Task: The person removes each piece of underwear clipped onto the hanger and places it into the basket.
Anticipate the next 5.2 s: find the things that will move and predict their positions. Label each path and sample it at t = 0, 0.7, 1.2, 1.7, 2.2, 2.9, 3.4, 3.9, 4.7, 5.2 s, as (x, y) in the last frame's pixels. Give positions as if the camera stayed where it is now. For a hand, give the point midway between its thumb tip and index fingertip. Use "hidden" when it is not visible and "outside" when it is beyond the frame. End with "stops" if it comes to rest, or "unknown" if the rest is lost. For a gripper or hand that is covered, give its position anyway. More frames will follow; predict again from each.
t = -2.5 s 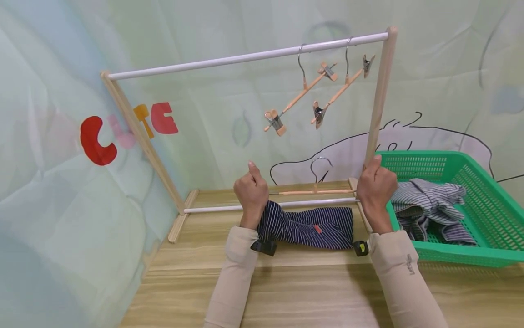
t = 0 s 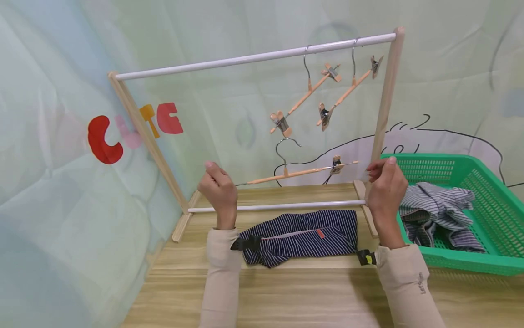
wooden clip hanger: (287, 175) (267, 166) (257, 161) (248, 157) (246, 142) (243, 115) (246, 99) (248, 91) (254, 101) (255, 100)
left hand: (210, 173) (190, 175) (181, 176) (178, 179) (174, 163) (169, 127) (169, 106) (175, 94) (186, 98) (188, 105)
right hand: (369, 165) (365, 165) (361, 166) (358, 167) (356, 166) (338, 176) (332, 184) (331, 183) (330, 184) (320, 193)

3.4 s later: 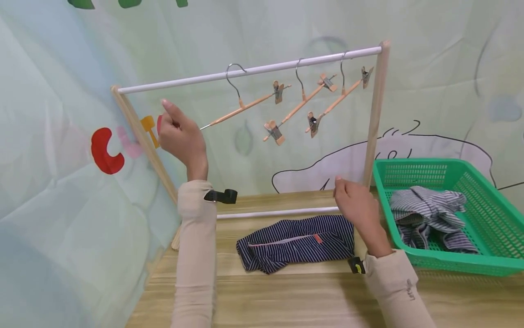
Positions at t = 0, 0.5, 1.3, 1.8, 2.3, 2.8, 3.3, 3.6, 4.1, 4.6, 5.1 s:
wooden clip hanger: (242, 108) (245, 101) (250, 110) (252, 110) stops
left hand: (169, 116) (174, 105) (185, 109) (187, 115) (190, 126) (194, 144) (201, 159) (209, 165) (233, 171) (247, 172) (249, 172)
right hand: (326, 188) (326, 188) (325, 189) (315, 198) (299, 217) (295, 225) (291, 231) (290, 233) (290, 237) (290, 240) (294, 246)

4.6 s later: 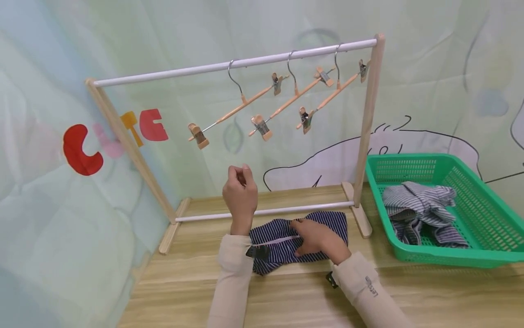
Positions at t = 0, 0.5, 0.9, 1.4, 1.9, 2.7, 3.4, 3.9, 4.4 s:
navy striped underwear: (292, 242) (294, 244) (298, 242) (321, 215) (329, 206) (342, 192) (382, 181) (401, 180) (410, 179)
left hand: (237, 170) (239, 170) (245, 170) (252, 174) stops
right hand: (283, 239) (287, 245) (293, 231) (316, 200) (327, 188) (351, 174) (401, 164) (422, 162) (434, 162)

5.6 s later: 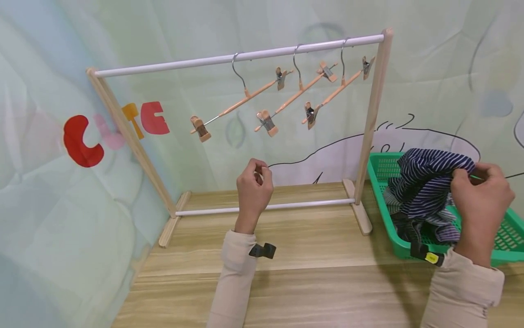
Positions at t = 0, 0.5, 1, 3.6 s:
navy striped underwear: (427, 185) (431, 188) (433, 191) (442, 206)
right hand: (457, 169) (458, 171) (458, 181) (452, 195)

